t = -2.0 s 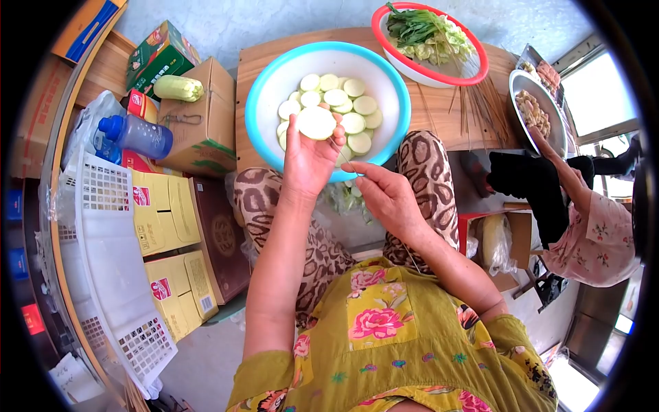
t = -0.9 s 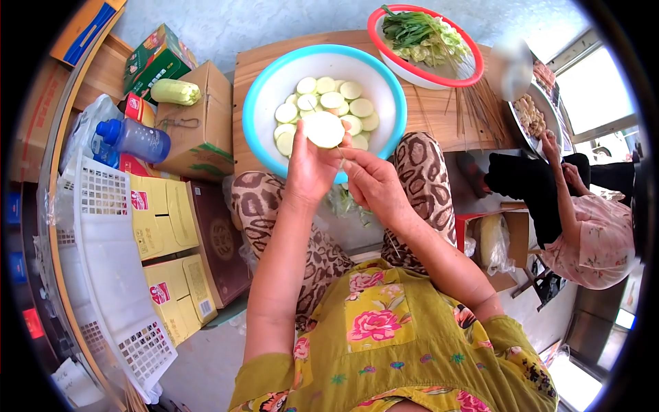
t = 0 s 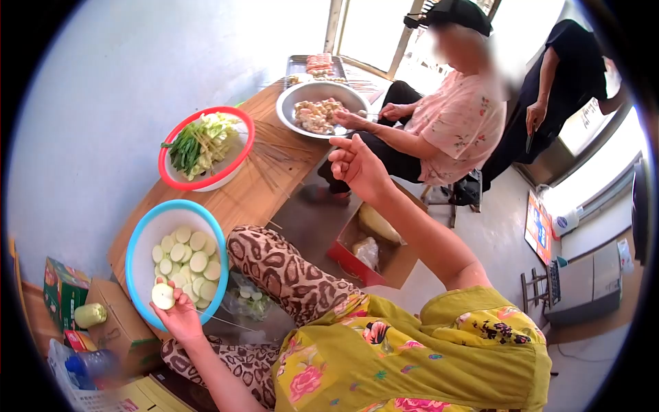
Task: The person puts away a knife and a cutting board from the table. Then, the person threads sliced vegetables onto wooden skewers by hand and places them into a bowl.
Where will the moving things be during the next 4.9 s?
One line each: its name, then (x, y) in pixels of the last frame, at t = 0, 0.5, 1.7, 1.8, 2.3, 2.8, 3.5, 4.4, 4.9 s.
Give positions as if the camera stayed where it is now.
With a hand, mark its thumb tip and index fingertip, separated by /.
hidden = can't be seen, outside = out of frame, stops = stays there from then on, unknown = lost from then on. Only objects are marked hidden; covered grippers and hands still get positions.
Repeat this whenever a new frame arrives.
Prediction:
wooden skewer: (214, 317) (219, 308) (192, 321) (196, 328) (198, 330) (202, 299) (220, 264) (208, 315) (207, 319)
round zucchini slice: (163, 296) (160, 283) (158, 321) (156, 325) (162, 322) (166, 293) (188, 250) (181, 312) (179, 316)
left hand: (151, 300)/(159, 277) (149, 288)/(158, 264) (143, 333)/(139, 305) (141, 336)/(136, 308) (145, 331)/(142, 301) (150, 313)/(155, 291) (206, 290)/(201, 284) (139, 302)/(145, 288) (138, 305)/(146, 294)
right hand: (356, 136)/(332, 144) (343, 182)/(328, 190) (210, 324)/(207, 329) (210, 325)/(206, 331) (220, 326)/(211, 329) (217, 302)/(208, 304) (227, 267)/(219, 269) (227, 317)/(221, 321) (224, 322)/(218, 327)

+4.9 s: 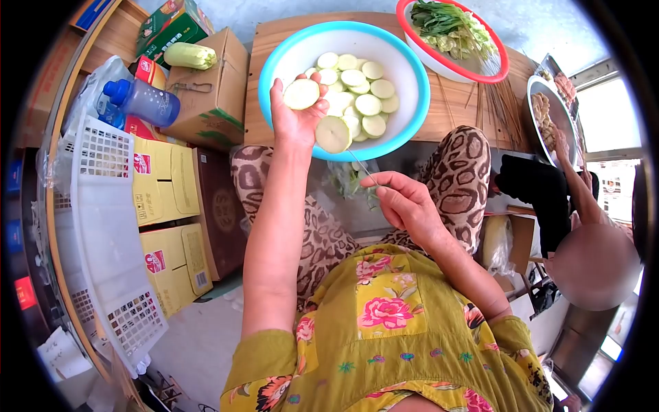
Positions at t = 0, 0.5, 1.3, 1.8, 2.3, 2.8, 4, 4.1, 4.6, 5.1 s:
wooden skewer: (362, 168) (363, 167) (361, 168) (360, 168) (359, 168) (358, 172) (356, 158) (355, 158) stops
round zucchini slice: (333, 134) (332, 133) (330, 133) (329, 133) (328, 133) (325, 132) (326, 122) (325, 121) (329, 127) (332, 129)
round zucchini slice: (301, 94) (301, 94) (300, 94) (300, 94) (299, 94) (300, 95) (306, 94) (306, 93) (311, 97) (314, 99)
left hand: (279, 80)/(304, 78) (278, 80)/(304, 78) (275, 80)/(303, 77) (273, 79)/(301, 78) (273, 79)/(301, 77) (275, 80)/(303, 79) (283, 84)/(318, 70) (282, 85)/(317, 72) (290, 87)/(323, 77) (293, 88)/(325, 80)

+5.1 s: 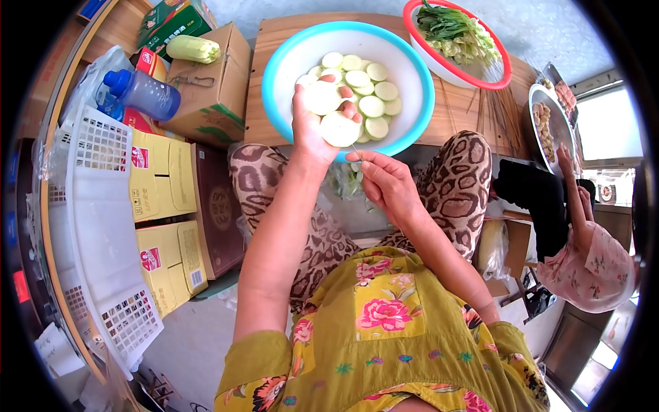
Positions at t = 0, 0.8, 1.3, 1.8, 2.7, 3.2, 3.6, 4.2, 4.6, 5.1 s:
wooden skewer: (357, 154) (368, 144) (371, 155) (359, 163) (367, 173) (369, 166) (366, 160) (365, 162) (362, 156) (373, 149)
round zucchini slice: (339, 129) (352, 120) (354, 129) (347, 142) (356, 157) (356, 149) (352, 141) (348, 139) (345, 132) (359, 121)
round zucchini slice: (321, 98) (334, 85) (331, 99) (315, 98) (311, 97) (320, 100) (323, 101) (320, 100) (323, 103) (342, 90)
left hand: (300, 85)/(333, 79) (295, 85)/(336, 74) (294, 86)/(342, 73) (281, 85)/(326, 69) (279, 85)/(321, 70) (291, 84)/(336, 73) (296, 85)/(339, 76) (292, 85)/(333, 79) (297, 87)/(336, 83) (357, 98)/(351, 79)
right hand: (365, 165)/(349, 160) (372, 159)/(361, 149) (372, 168)/(367, 152) (365, 179)/(357, 168) (379, 190)/(364, 180) (378, 180)/(363, 173) (372, 174)/(360, 165) (368, 173)/(358, 162) (364, 167)/(356, 155) (374, 161)/(371, 147)

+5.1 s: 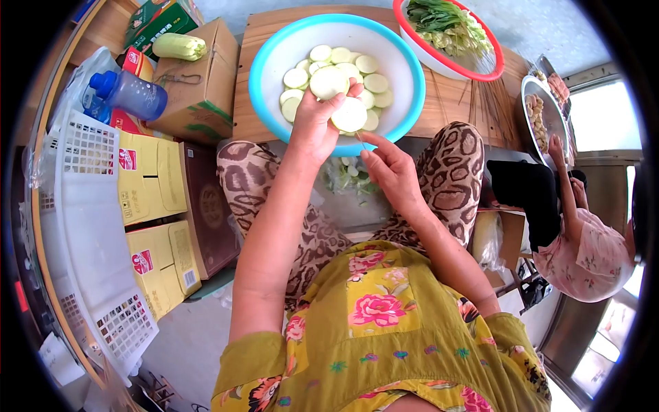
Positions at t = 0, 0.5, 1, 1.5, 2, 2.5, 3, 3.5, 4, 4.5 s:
wooden skewer: (362, 142) (359, 146) (356, 146) (355, 143) (353, 140) (363, 140) (350, 159) (369, 156) (377, 154) (376, 148)
round zucchini slice: (348, 114) (345, 118) (340, 117) (338, 117) (339, 113) (344, 110) (324, 112) (344, 115) (352, 109) (354, 110)
round zucchini slice: (329, 82) (325, 87) (320, 88) (318, 88) (318, 85) (326, 78) (307, 81) (327, 86) (335, 79) (334, 78)
left hand: (345, 91)/(339, 71) (303, 76)/(332, 66) (297, 80)/(325, 68) (295, 81)/(323, 67) (292, 81)/(323, 68) (296, 78)/(334, 66) (289, 80)/(318, 63) (290, 78)/(331, 66) (349, 87)/(347, 71) (349, 86)/(352, 67)
right hand: (364, 154)/(360, 140) (364, 160)/(354, 151) (359, 159)/(350, 150) unknown

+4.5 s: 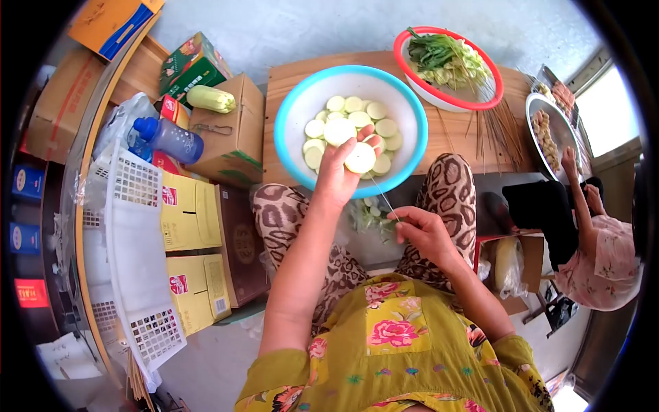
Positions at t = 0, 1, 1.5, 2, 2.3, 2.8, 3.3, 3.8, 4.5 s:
wooden skewer: (379, 190) (497, 80) (481, 70) (482, 75) (482, 75) (482, 75) (482, 75) hidden hidden
round zucchini slice: (359, 158) (486, 56) (468, 51) stops
round zucchini slice: (340, 132) (478, 40) (462, 41) stops
wooden skewer: hidden (458, 147) (458, 147) (458, 147) (458, 147) (460, 146) (489, 168) (487, 156) (497, 229)
left hand: (351, 138)/(354, 121) (312, 136)/(323, 136) (330, 137)/(339, 139) (333, 138)/(340, 139) (332, 140)/(339, 141) (331, 142)/(336, 142) (335, 143)/(341, 143) (336, 144)/(342, 145) (373, 147)/(381, 146)
right hand: (399, 227)/(391, 218) (505, 106)/(500, 103) (477, 79)/(475, 81) (503, 128)/(502, 130) (473, 178)/(474, 183) (461, 177)/(461, 184) (481, 205)/(478, 208) (485, 173)/(484, 178) (487, 253)/(484, 257)

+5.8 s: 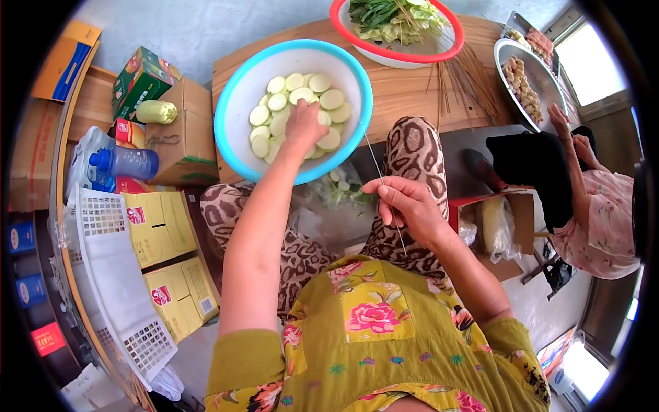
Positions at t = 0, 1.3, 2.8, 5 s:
wooden skewer: (382, 185) hidden (268, 202) hidden
round zucchini slice: (302, 97) (235, 124) (239, 135) (237, 137)
left hand: (322, 126)/(317, 111) (210, 137)/(231, 111) (217, 137)/(233, 117) (216, 140)/(232, 121)

